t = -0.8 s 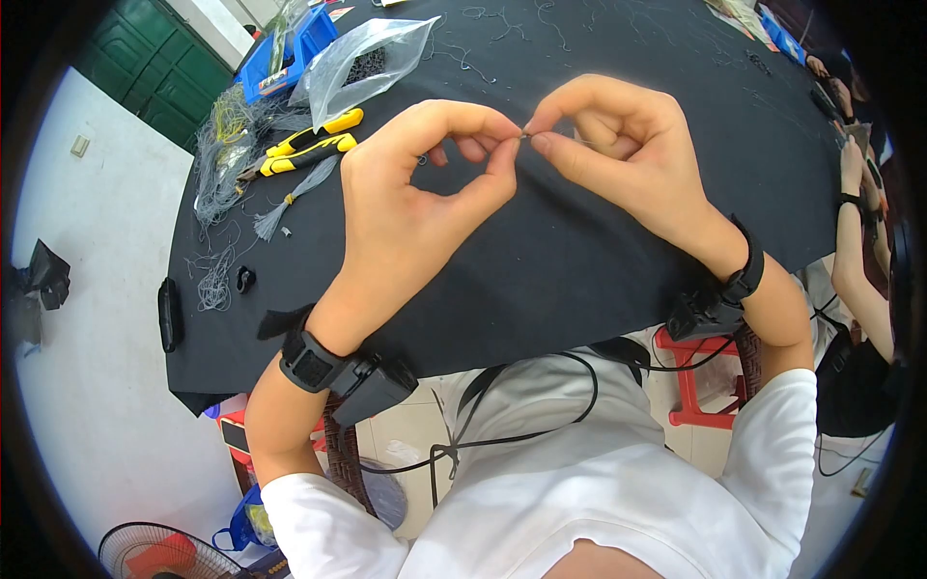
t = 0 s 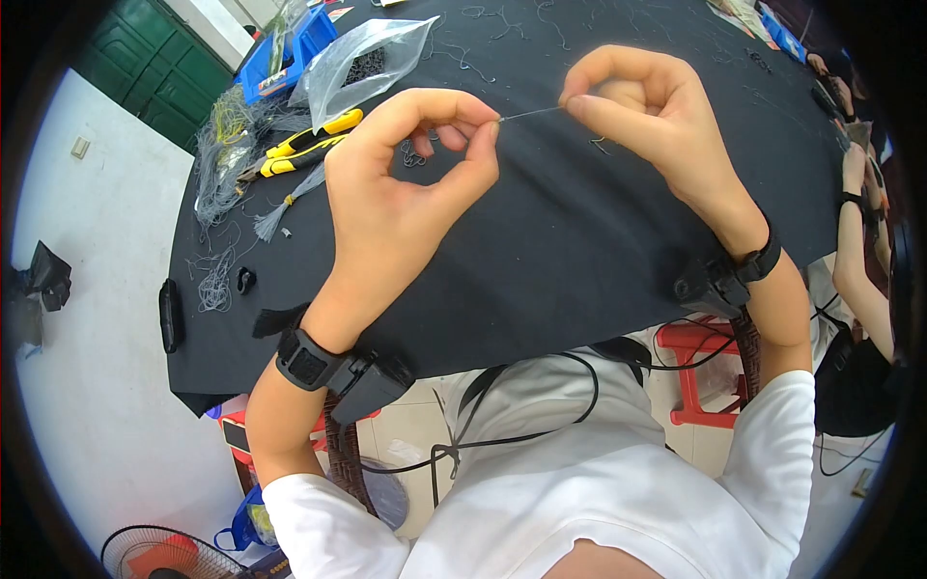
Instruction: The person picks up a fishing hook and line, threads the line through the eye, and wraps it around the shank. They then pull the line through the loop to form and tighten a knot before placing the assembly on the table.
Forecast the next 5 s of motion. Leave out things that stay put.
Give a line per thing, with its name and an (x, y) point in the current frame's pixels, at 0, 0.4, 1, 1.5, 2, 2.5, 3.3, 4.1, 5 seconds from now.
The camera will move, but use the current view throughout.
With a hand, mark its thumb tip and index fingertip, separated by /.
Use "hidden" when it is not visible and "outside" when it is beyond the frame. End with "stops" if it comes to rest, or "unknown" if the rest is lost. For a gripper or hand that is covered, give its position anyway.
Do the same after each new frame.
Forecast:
fishing hook with gray line: (524, 114) (521, 114) (517, 132) (530, 149) (576, 84) outside hidden hidden hidden
gray line with small metal fitting: hidden hidden hidden hidden hidden hidden hidden (758, 100) (501, 106)
left hand: (484, 140)/(484, 119) (492, 137)/(489, 113) (497, 145)/(492, 123) (515, 160)/(512, 143) (492, 132)/(475, 104) (510, 154)/(499, 132) (481, 149)/(478, 144) (458, 141)/(453, 135) (489, 106)/(517, 116)
right hand: (582, 110)/(569, 102) (594, 92)/(560, 82) (549, 133)/(533, 122) (550, 147)/(543, 144) (670, 55)/(664, 57) outside outside (767, 107)/(763, 99) (518, 96)/(509, 84)

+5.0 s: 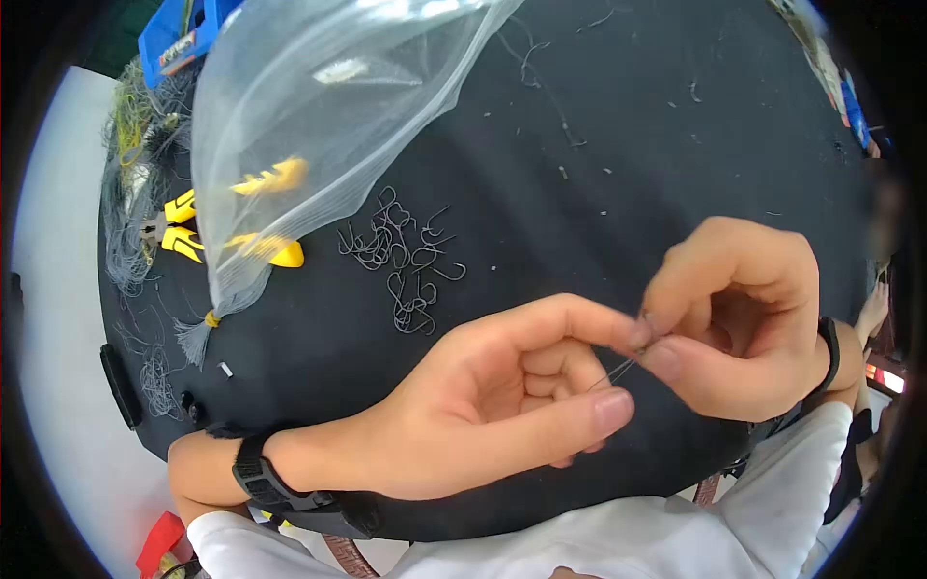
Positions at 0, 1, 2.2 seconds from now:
gray line with small metal fitting: (623, 368) (658, 323) (624, 322)
left hand: (609, 412)/(629, 348) (609, 347)/(610, 335) (491, 329)/(522, 287)
right hand: (660, 361)/(663, 343) (669, 327)/(659, 287) (685, 308)/(694, 293)

